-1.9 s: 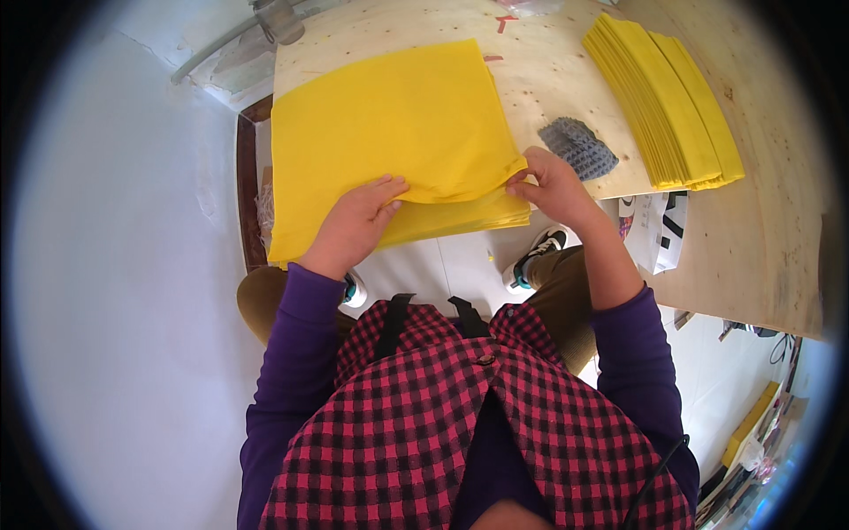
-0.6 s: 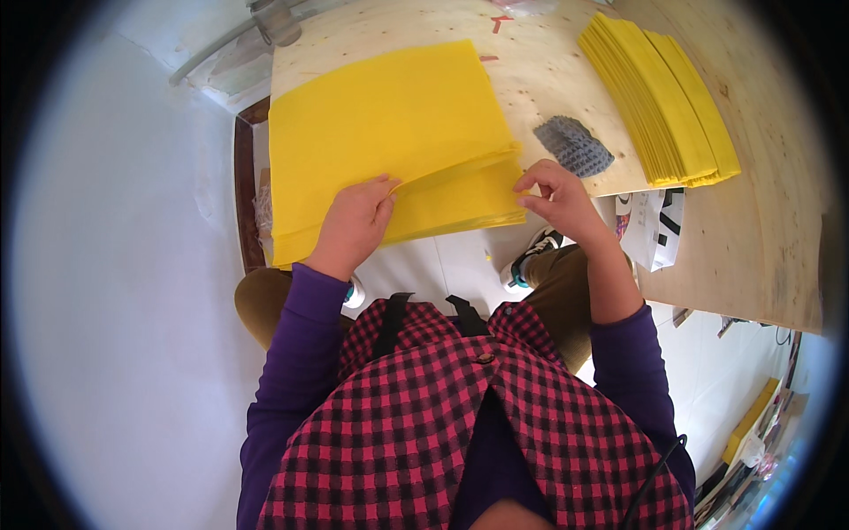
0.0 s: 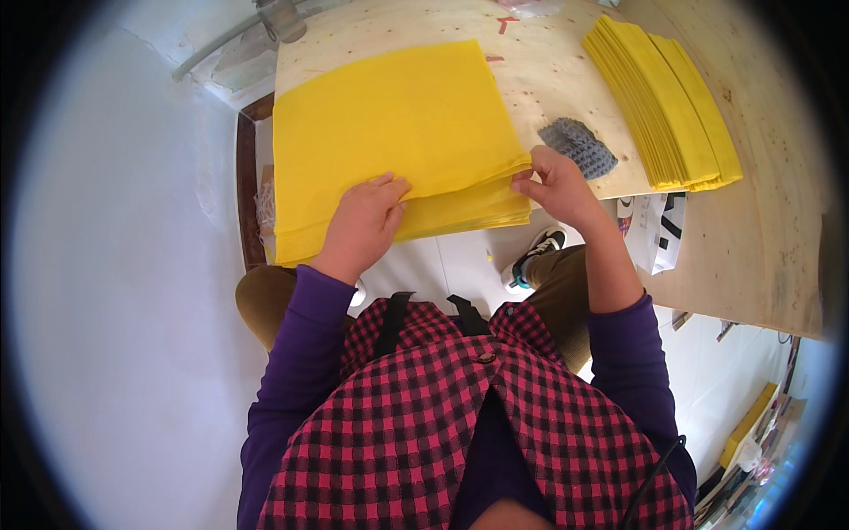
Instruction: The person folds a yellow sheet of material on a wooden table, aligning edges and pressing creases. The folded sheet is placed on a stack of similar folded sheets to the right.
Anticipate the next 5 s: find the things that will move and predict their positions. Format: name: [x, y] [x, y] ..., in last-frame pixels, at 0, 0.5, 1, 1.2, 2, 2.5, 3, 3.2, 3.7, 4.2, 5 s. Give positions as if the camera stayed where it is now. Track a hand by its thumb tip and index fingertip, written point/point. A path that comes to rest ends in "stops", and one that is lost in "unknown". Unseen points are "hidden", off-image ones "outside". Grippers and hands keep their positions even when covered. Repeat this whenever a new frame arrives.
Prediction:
yellow fabric sheet: [393, 132] [390, 139] [389, 135] [391, 134] [378, 144] [374, 124] [370, 122] [371, 120] [376, 119] [379, 118] [360, 120]
gray knitted cloth: [580, 146] [580, 146] [580, 146] [580, 146] [580, 146] [580, 146] [580, 146] [580, 146] [580, 146] [567, 149] [380, 139]
left hand: [400, 206]/[405, 186] [419, 231]/[408, 186] [402, 214]/[408, 186] [403, 213]/[408, 186] [291, 243]/[295, 217] [291, 183]/[293, 173] [283, 181]/[262, 152] [287, 176]/[266, 148] [293, 177]/[274, 152] [293, 173]/[281, 148] [301, 176]/[282, 146]
right hand: [515, 185]/[523, 179] [509, 173]/[521, 166] [519, 189]/[526, 135] [510, 189]/[521, 128] [508, 178]/[500, 165] [514, 138]/[508, 135] [513, 134]/[509, 130] [513, 128]/[508, 127] [510, 118]/[508, 120] [572, 134]/[583, 129] [445, 149]/[442, 117]

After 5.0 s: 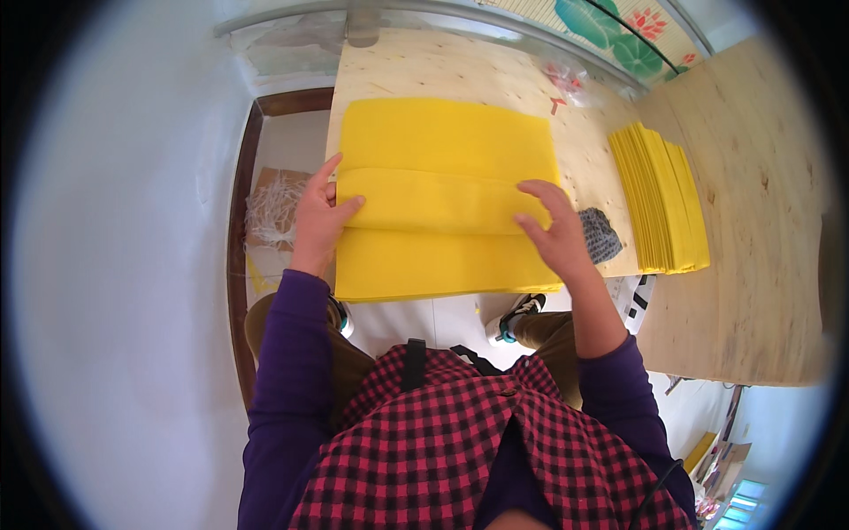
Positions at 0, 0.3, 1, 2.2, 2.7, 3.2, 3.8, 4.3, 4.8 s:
left hand: [361, 200]/[341, 158] [366, 201]/[345, 155] [331, 172]/[344, 155] [358, 196]/[345, 157] [364, 200]/[346, 154] [360, 194]/[346, 154] [357, 198]/[344, 152] stops
right hand: [519, 218]/[525, 189] [459, 215]/[465, 174] [496, 283]/[496, 264] [566, 222]/[572, 211] [434, 217]/[431, 177] [456, 302]/[454, 273] [564, 219]/[576, 203] [566, 215]/[575, 198] [565, 207]/[572, 190]

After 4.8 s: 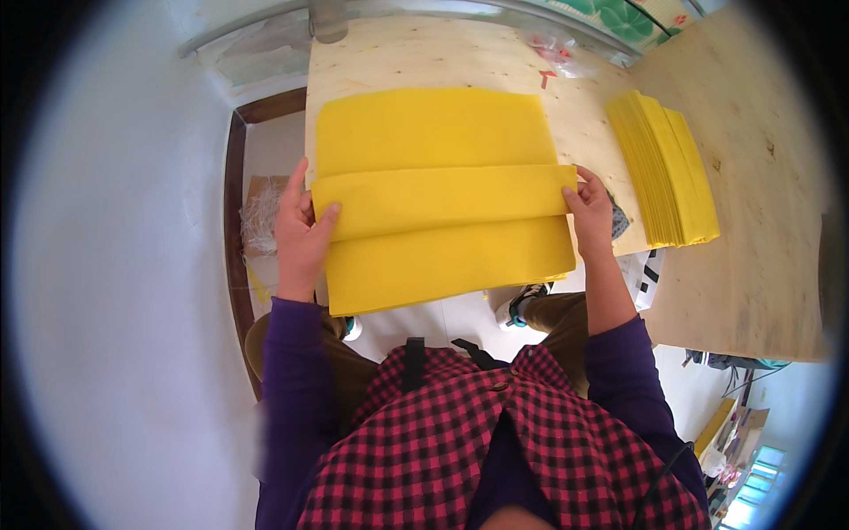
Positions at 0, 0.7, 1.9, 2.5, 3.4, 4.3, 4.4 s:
left hand: [336, 205]/[307, 162] [328, 206]/[293, 162] [331, 203]/[312, 163] [346, 212]/[341, 168] [451, 244]/[448, 197] [354, 228]/[318, 187] [387, 217]/[363, 172]
right hand: [565, 188]/[571, 168] [561, 185]/[569, 165] [557, 187]/[571, 166] [552, 189]/[563, 167] [449, 240]/[457, 187] [513, 207]/[536, 169] [499, 209]/[520, 166]

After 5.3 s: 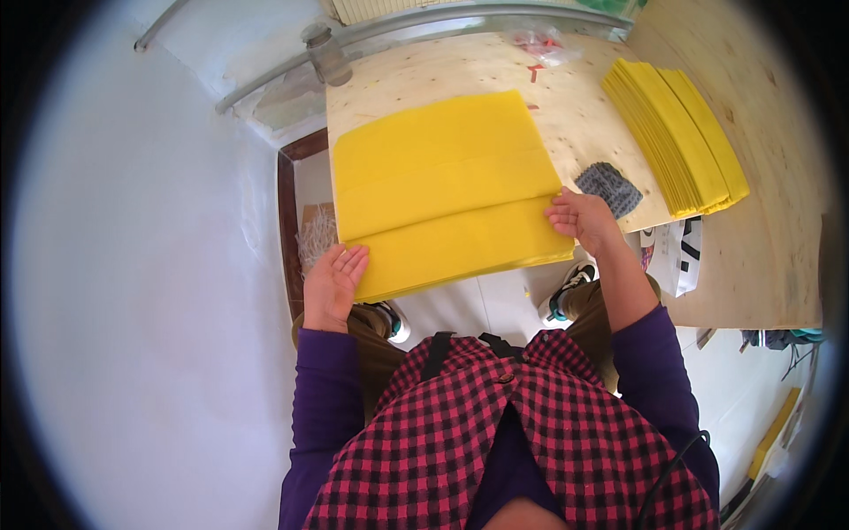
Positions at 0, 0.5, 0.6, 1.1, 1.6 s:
yellow fabric sheet: [443, 159] [442, 159] [442, 160] [443, 168] [443, 177]
left hand: [333, 244]/[344, 242] [324, 215]/[333, 216] [326, 203]/[334, 204] [338, 161]/[341, 155] [335, 178]/[337, 170]
right hand: [562, 187]/[553, 201] [553, 165]/[552, 178] [549, 156]/[547, 168] [524, 120]/[523, 121] [538, 135]/[534, 127]

